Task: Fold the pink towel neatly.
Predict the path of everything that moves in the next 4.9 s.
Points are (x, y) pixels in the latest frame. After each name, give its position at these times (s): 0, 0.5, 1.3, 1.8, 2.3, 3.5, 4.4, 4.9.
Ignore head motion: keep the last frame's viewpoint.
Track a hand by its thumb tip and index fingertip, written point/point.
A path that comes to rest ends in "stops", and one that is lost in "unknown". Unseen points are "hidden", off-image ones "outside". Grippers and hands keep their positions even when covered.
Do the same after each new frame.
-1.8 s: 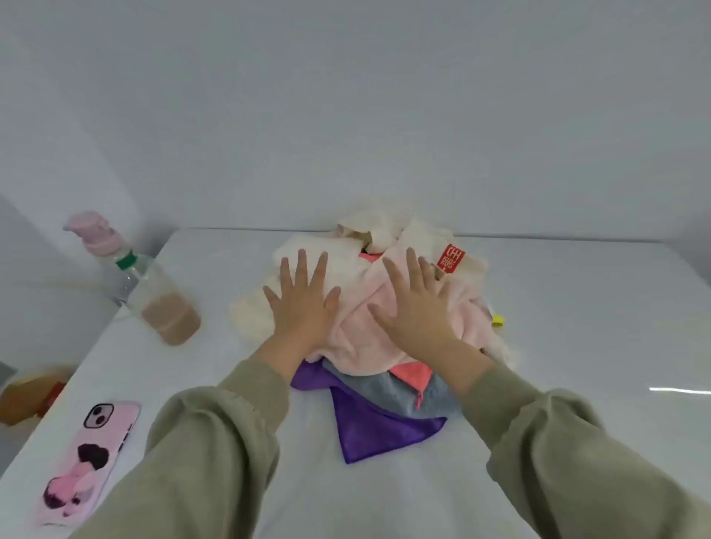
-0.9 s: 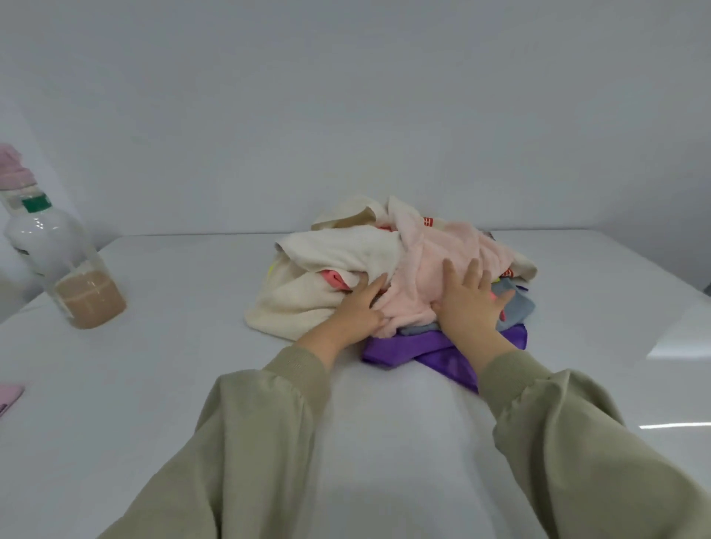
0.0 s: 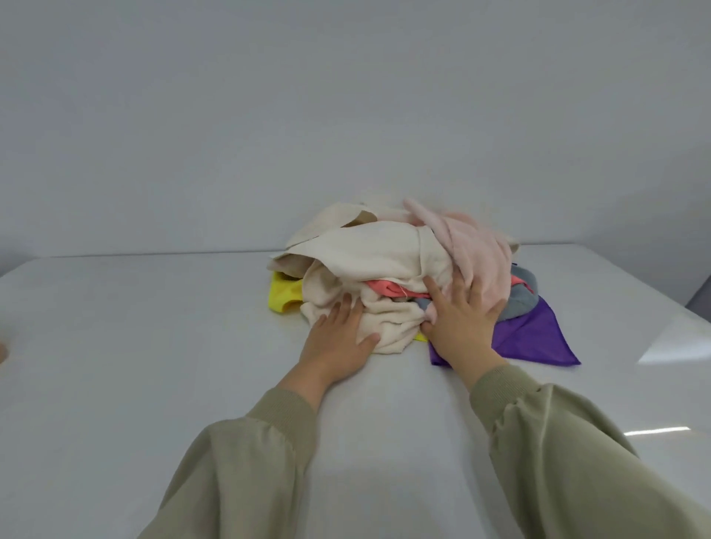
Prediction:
pink towel: (475, 256) (473, 270) (463, 246) (301, 383) (220, 398) outside (282, 461) (290, 482)
white towel: (372, 250) (366, 251) (389, 282) stops
pile of assorted cloths: (417, 287) (411, 289) (415, 304) stops
left hand: (374, 329)/(357, 291) (328, 347)/(331, 320) (323, 325)/(320, 266) (288, 242)/(290, 250) (203, 251)/(134, 248) outside (107, 330)/(137, 331) (162, 476)/(170, 428)
right hand: (417, 316)/(428, 274) (399, 320)/(409, 275) (426, 240)/(421, 244) (354, 135)/(335, 141) (381, 166)/(377, 192) outside/(657, 76) (417, 292)/(415, 291) (443, 429)/(424, 402)

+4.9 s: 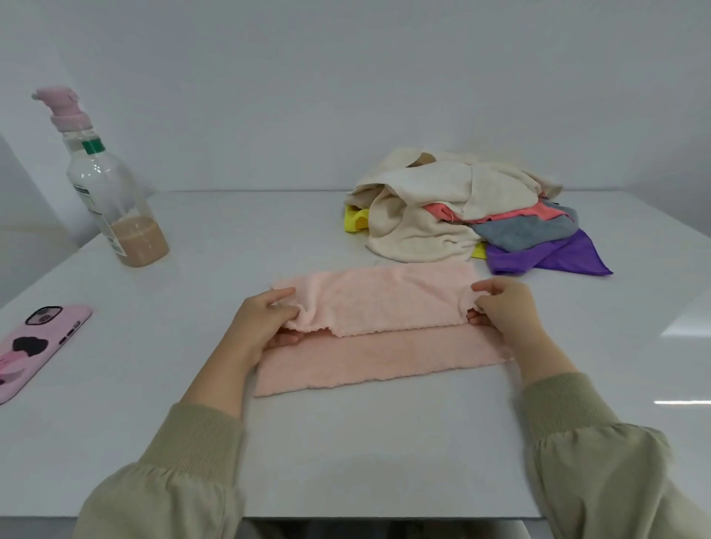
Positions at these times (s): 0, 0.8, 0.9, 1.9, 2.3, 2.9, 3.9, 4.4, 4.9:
pink towel: (380, 322) (380, 321) (378, 310) (378, 302) (378, 302) (383, 305) (403, 308) stops
left hand: (297, 313)/(295, 290) (281, 339)/(300, 326) (273, 320)/(290, 306) (360, 343)/(358, 332) (352, 336)/(348, 342) (378, 341)/(371, 334) (266, 302)/(282, 293) (269, 312)/(289, 302) (266, 302)/(286, 298)
right hand: (487, 305)/(473, 289) (499, 324)/(479, 311) (492, 313)/(473, 299) (401, 335)/(399, 329) (395, 336)/(396, 336) (429, 340)/(411, 331) (333, 326)/(326, 315) (311, 316)/(312, 327) (289, 346)/(296, 345)

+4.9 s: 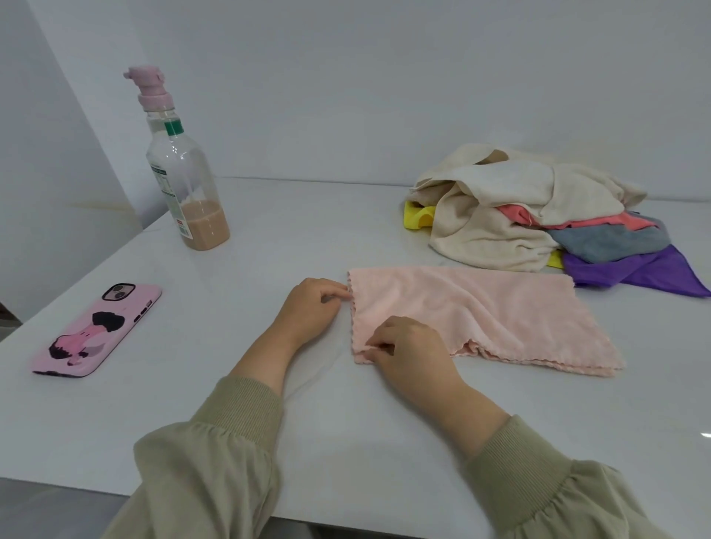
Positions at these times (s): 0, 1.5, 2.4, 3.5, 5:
pink towel: (478, 316) (469, 315) (455, 313) (433, 327) (470, 237)
left hand: (330, 297)/(351, 295) (349, 266)/(348, 272) (418, 293)/(414, 274) (451, 324)/(435, 291) (437, 163)/(450, 154)
right hand: (361, 346)/(366, 345) (351, 356)/(343, 356) (474, 316)/(477, 288) (524, 325)/(497, 312) (552, 128)/(528, 142)

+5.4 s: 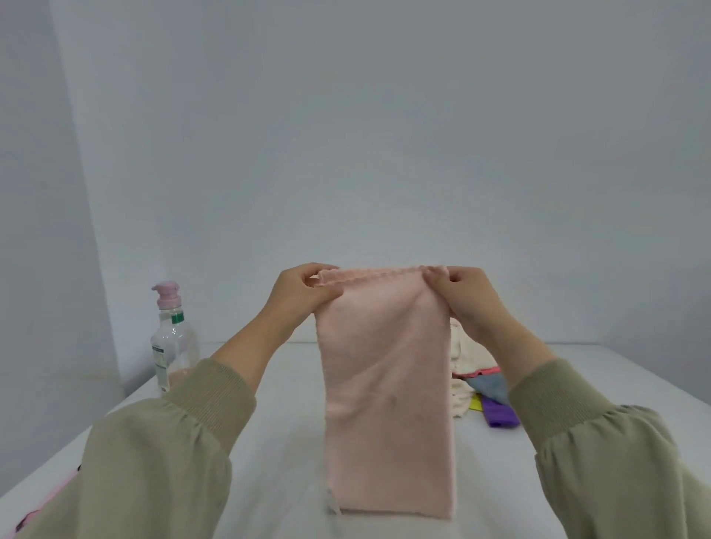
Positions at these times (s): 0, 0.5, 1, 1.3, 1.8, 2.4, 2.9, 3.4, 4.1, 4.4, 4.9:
pink towel: (388, 389) (404, 402) (411, 412) (406, 398) (395, 392) (397, 346) (397, 452) (375, 424) (381, 460) (381, 461) (388, 471)
left hand: (341, 288)/(341, 274) (340, 303)/(355, 293) (340, 329)/(338, 328) (340, 300)/(338, 310) (336, 285)/(335, 286) (338, 243)/(345, 256) (337, 310)/(334, 317) (328, 344)/(336, 349) (327, 480)/(346, 474) (331, 487)/(348, 486) (373, 459)/(371, 471)
right hand: (424, 272)/(432, 292) (435, 284)/(425, 279) (439, 301)/(435, 302) (439, 285)/(438, 292) (444, 283)/(444, 281) (464, 240)/(458, 247) (433, 307)/(445, 321) (417, 343)/(405, 348) (439, 480)/(426, 469) (442, 490)/(430, 482) (427, 453)/(431, 478)

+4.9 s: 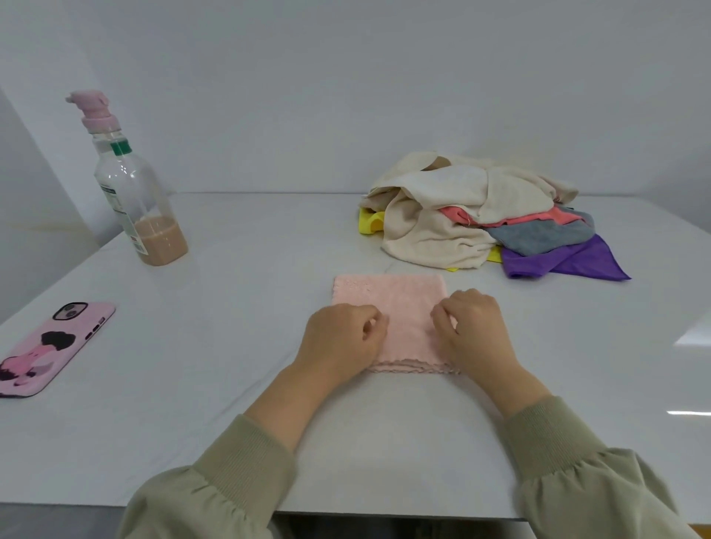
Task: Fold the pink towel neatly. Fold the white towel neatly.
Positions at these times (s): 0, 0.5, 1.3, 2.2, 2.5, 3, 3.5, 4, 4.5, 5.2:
pink towel: (398, 322) (395, 323) (392, 326) (391, 303) (392, 314) (391, 328) (395, 329) (394, 325) (372, 283) (242, 227)
left hand: (381, 310)/(378, 322) (382, 309)/(371, 282) (354, 288)/(346, 274) (333, 275)/(340, 267) (327, 295)/(339, 295) (335, 325)/(346, 310) (364, 301)/(362, 306) (386, 357)/(396, 318) (352, 319)/(367, 296) (251, 250)/(248, 232)
right hand: (444, 305)/(445, 328) (406, 308)/(410, 281) (425, 293)/(437, 284) (445, 275)/(434, 268) (448, 297)/(439, 293) (444, 322)/(431, 317) (432, 305)/(429, 319) (409, 321)/(413, 288) (409, 286)/(421, 270) (307, 258)/(320, 244)

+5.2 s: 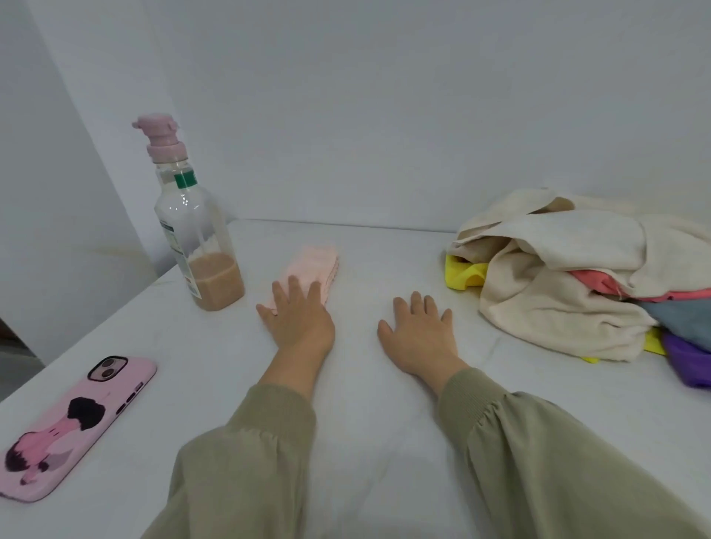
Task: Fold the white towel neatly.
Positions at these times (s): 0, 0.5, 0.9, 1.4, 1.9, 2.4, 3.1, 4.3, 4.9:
white towel: (617, 247) (617, 247) (617, 247) (597, 238) (580, 269) (605, 258) (660, 64) (652, 113) (556, 171)
left hand: (316, 302)/(314, 278) (376, 305)/(373, 285) (463, 324)/(447, 288) (464, 322)/(443, 279) (472, 317)/(459, 269) (494, 260)/(510, 255) (622, 108)/(598, 54) unknown
right hand: (384, 319)/(398, 298) (426, 310)/(426, 295) (524, 309)/(523, 277) (551, 282)/(569, 238) (531, 327)/(533, 316) (579, 290)/(573, 234) outside unknown

